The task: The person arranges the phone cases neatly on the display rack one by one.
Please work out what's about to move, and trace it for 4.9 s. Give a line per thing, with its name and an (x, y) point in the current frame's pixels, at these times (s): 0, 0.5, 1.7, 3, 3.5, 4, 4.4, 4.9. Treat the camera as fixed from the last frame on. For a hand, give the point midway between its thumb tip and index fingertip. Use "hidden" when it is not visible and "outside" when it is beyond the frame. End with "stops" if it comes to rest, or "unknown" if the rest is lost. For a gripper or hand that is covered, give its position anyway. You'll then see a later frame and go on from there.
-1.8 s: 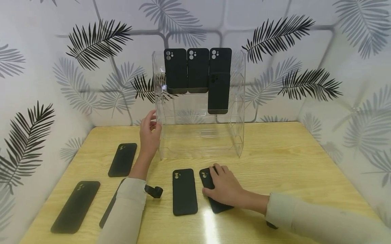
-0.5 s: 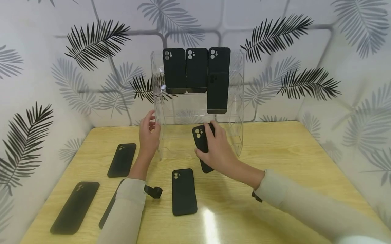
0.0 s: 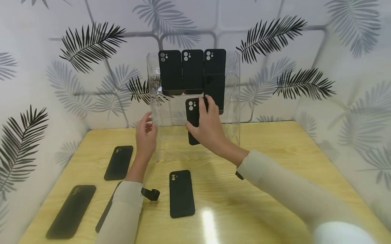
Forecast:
black phone case: (197, 121) (193, 100) (193, 95) stops
right hand: (194, 110) (192, 91) (188, 86) (184, 111) (181, 145) (176, 171) (176, 178) (177, 177)

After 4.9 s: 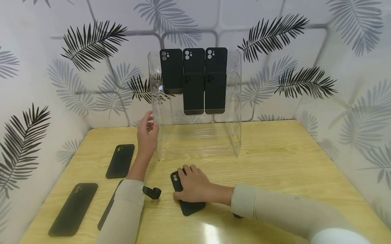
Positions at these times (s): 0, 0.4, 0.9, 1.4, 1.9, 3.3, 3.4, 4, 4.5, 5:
black phone case: (187, 192) (188, 184) (185, 169) (181, 145) (177, 117) (170, 86) (170, 88) (170, 93) stops
right hand: (178, 176) (179, 169) (178, 154) (177, 132) (174, 106) (168, 76) (168, 78) (167, 83) (168, 81) (172, 81)

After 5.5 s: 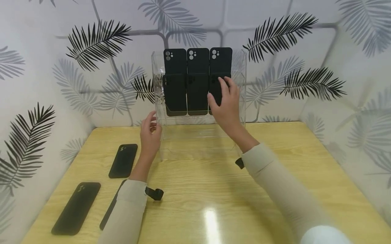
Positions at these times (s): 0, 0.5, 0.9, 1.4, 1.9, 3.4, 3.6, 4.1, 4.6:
black phone case: (113, 205) (113, 205) (113, 205) (113, 205) (113, 205) (125, 208) (127, 205) (135, 193) (156, 173)
left hand: (162, 118) (162, 119) (162, 118) (162, 118) (151, 123) (145, 180) (144, 177) (150, 169) (169, 152)
right hand: (214, 89) (246, 98) (242, 106) (242, 109) stops

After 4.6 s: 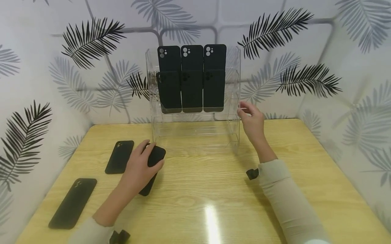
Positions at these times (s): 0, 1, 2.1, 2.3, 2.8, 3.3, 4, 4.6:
black phone case: (148, 170) (200, 114) (215, 110) (215, 113) stops
left hand: (164, 150) (206, 99) (221, 96) (222, 98) (220, 99) (217, 96) (168, 109) (146, 123)

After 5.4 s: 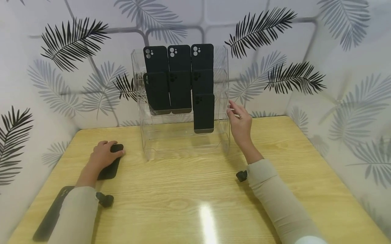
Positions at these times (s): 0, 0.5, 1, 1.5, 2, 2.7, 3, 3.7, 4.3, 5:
black phone case: (109, 162) (109, 162) (108, 160) (113, 155) (124, 139) (155, 119) (168, 113) (180, 113) stops
left hand: (128, 144) (128, 146) (125, 142) (128, 137) (138, 123) (164, 106) (175, 99) (184, 100) (188, 101) (175, 104)

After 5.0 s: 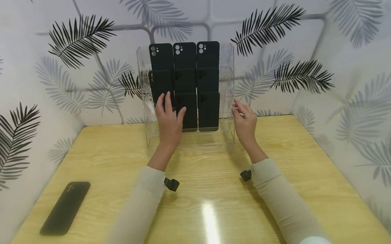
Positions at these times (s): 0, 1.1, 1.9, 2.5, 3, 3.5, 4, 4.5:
black phone case: (65, 208) (65, 208) (68, 208) (69, 208) (82, 192) (104, 170) (128, 146) (148, 122)
left hand: (180, 102) (119, 146) (96, 177) (96, 179) (105, 167) (121, 147) (141, 129) (157, 106)

